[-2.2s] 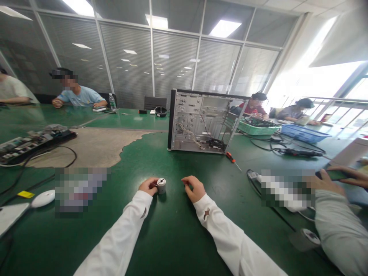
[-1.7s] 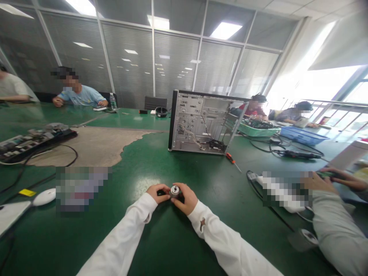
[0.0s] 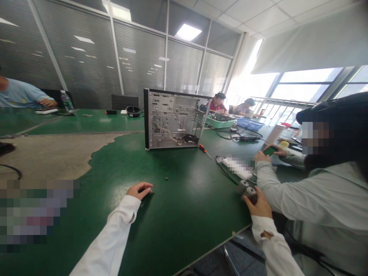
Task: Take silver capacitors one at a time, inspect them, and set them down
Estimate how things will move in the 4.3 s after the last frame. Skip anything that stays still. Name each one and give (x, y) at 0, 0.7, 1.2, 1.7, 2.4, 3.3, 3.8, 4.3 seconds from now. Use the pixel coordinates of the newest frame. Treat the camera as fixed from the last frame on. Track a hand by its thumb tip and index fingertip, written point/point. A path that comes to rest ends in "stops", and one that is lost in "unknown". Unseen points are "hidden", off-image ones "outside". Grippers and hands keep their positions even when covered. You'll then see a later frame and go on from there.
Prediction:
silver cylindrical capacitor: (243, 187) (243, 187) (243, 187) (243, 187) (209, 185) (149, 182) (138, 177) (155, 172)
small dark nut: (167, 179) (211, 182) (244, 184) (251, 189) hidden hidden hidden hidden
left hand: (151, 189)/(152, 187) (151, 190)/(152, 188) (150, 190)/(152, 188) (151, 190)/(152, 188) (151, 190)/(152, 189) (150, 191)/(149, 181) (151, 189)/(151, 176) (151, 189)/(153, 179)
right hand: (248, 196)/(256, 187) (168, 181)/(163, 181) (244, 188)/(245, 183) (254, 191)/(254, 188) (239, 185)/(237, 179) (163, 192)/(161, 171) (156, 191)/(155, 173) (157, 193)/(155, 176)

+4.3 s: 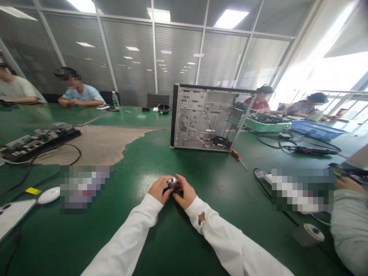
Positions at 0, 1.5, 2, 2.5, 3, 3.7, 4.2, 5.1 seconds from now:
silver cylindrical capacitor: (173, 183) (170, 189) (174, 188) (177, 180) (180, 178) (178, 181) (171, 181) (174, 183)
left hand: (171, 189)/(173, 179) (168, 181)/(167, 181) (165, 179)/(169, 182) (164, 180)/(167, 179) (169, 184)/(169, 177) (178, 195)/(173, 176) (169, 184)/(165, 176) (169, 182)/(167, 179)
right hand: (176, 195)/(176, 176) (175, 199)/(172, 182) (175, 197)/(173, 183) (177, 187)/(181, 178) unknown

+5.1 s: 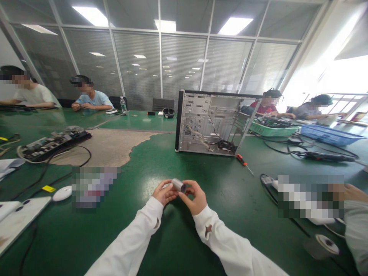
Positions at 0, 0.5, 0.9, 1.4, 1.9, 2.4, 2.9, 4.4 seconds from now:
silver cylindrical capacitor: (178, 186) (182, 182) (180, 185) (177, 190) (179, 193) (181, 194) (169, 184) (215, 224)
small dark nut: hidden hidden hidden hidden (179, 188) (185, 183) (191, 187) (191, 188)
left hand: (174, 185)/(172, 182) (173, 186)/(172, 177) (176, 189)/(173, 177) (179, 196)/(178, 186) (180, 201)/(180, 190) (181, 202)/(181, 190) (167, 191)/(168, 179) (177, 202)/(184, 200)
right hand: (181, 194)/(183, 184) (188, 183)/(188, 183) (187, 183)/(181, 188) (184, 186)/(184, 183) (182, 192)/(181, 188) (187, 188)/(185, 185) (193, 190)/(191, 188) (216, 235)/(214, 213)

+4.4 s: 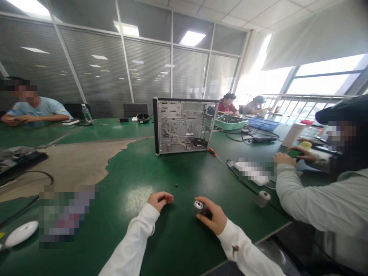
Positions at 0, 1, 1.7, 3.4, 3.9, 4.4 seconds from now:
silver cylindrical capacitor: (199, 208) (272, 205) stops
small dark nut: (177, 186) (177, 186) hidden (273, 198) hidden hidden
right hand: (201, 216)/(197, 200) (244, 207)/(246, 195) (195, 196)/(189, 197) (274, 201)/(277, 192) (265, 197)/(269, 188) (250, 190)/(249, 185)

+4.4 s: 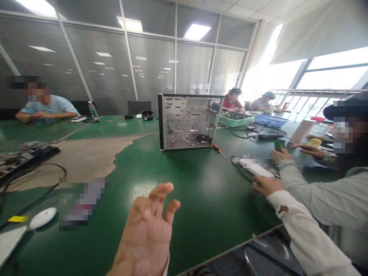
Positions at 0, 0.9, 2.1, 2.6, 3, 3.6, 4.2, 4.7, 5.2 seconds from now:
silver cylindrical capacitor: (265, 191) (265, 191) (170, 181) (169, 181) (167, 180) (168, 180) (173, 181) (174, 175) (178, 174)
left hand: (154, 246)/(150, 217) (166, 186)/(161, 171) (171, 186)/(169, 175) (170, 185)/(170, 175) (169, 180)/(163, 172) (166, 176)/(163, 176) (165, 177)/(167, 180) (166, 179)/(168, 176) (181, 188)/(174, 172)
right hand: (254, 185)/(253, 180) (176, 187)/(176, 169) (177, 188)/(174, 170) (177, 188)/(174, 171) (177, 189)/(174, 171) (176, 187)/(171, 175) (177, 185)/(173, 176) (177, 177)/(181, 174) (183, 170)/(179, 176)

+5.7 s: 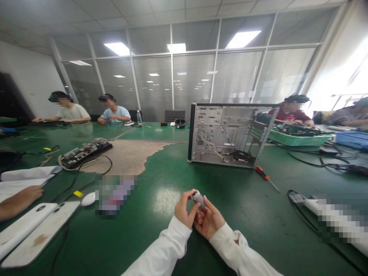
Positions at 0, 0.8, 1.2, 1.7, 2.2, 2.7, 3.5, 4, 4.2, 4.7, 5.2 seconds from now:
left hand: (199, 205)/(195, 192) (189, 192)/(195, 198) (191, 194)/(199, 202) (193, 197)/(203, 203) (196, 201)/(200, 203) (200, 208)/(199, 203) (198, 204)/(199, 203) (197, 203)/(196, 198) (197, 200)/(194, 196) (191, 196)/(192, 189) (192, 196)/(188, 187)
right hand: (203, 197)/(197, 207) (199, 209)/(198, 192) (199, 208)/(198, 196) (199, 209)/(198, 197) (200, 211)/(198, 198) (202, 210)/(197, 197) (200, 210)/(197, 198) (198, 211)/(196, 198) (200, 208)/(198, 197) (206, 196)/(209, 190) (202, 199)/(202, 196)

